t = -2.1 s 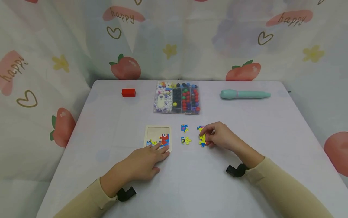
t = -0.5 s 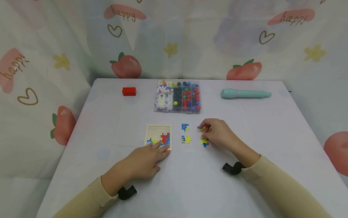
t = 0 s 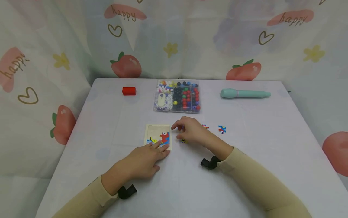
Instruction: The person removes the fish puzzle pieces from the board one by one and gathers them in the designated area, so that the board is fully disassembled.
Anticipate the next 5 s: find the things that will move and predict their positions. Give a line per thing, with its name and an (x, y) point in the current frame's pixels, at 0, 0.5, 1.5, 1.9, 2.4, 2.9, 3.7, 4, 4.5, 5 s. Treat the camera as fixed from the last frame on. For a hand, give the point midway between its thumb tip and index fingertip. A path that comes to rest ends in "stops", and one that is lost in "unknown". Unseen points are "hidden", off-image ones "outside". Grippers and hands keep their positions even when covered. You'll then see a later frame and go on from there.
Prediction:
red and blue edge puzzle piece: (165, 137) (165, 137) (165, 137) (164, 137) (164, 137) (176, 134) (215, 139) (221, 142) stops
right hand: (180, 133) (170, 137) (170, 139) (170, 136) (170, 135) (181, 133) (220, 138) (226, 140) (229, 140) (230, 139)

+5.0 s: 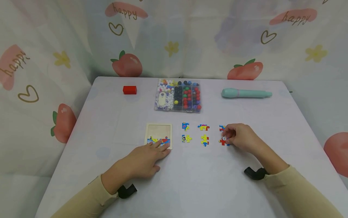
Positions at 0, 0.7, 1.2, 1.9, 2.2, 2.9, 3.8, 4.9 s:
left hand: (172, 159) (172, 155) (169, 146) (155, 135) (155, 136) unknown
right hand: (231, 139) (226, 137) (204, 132) (162, 136) (159, 138) (156, 142) (156, 139) (158, 138)

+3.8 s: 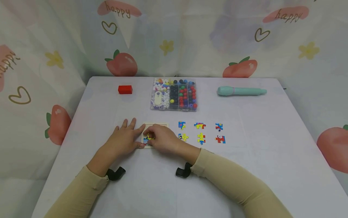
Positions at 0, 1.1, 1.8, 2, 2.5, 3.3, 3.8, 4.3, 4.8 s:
light blue corner puzzle piece with yellow tip: (147, 140) (149, 140) (155, 141) (161, 139) (178, 142) (182, 152) stops
right hand: (153, 139) (155, 138) (161, 137) (167, 136) (183, 139) (190, 149) (189, 149) (188, 149) (184, 145)

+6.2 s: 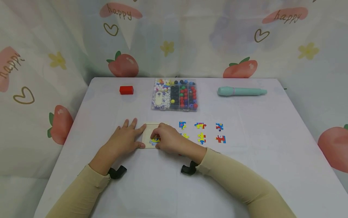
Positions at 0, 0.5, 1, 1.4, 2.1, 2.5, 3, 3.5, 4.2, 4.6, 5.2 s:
yellow and blue edge puzzle piece: (154, 141) (154, 141) (153, 142) (153, 142) (165, 139) (187, 141) (199, 152) stops
right hand: (160, 143) (160, 142) (161, 140) (160, 140) (174, 135) (194, 139) (206, 150) (208, 151) (197, 145) (177, 140) (167, 143)

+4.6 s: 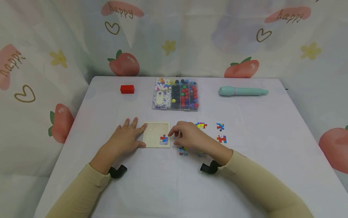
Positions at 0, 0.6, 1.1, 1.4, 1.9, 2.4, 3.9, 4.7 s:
blue corner puzzle piece with red tab: (164, 140) (164, 140) (164, 139) (164, 139) (164, 140) (166, 140) (222, 153) (222, 153)
right hand: (178, 140) (168, 142) (168, 142) (169, 143) (169, 140) (172, 138) (226, 152) (226, 150)

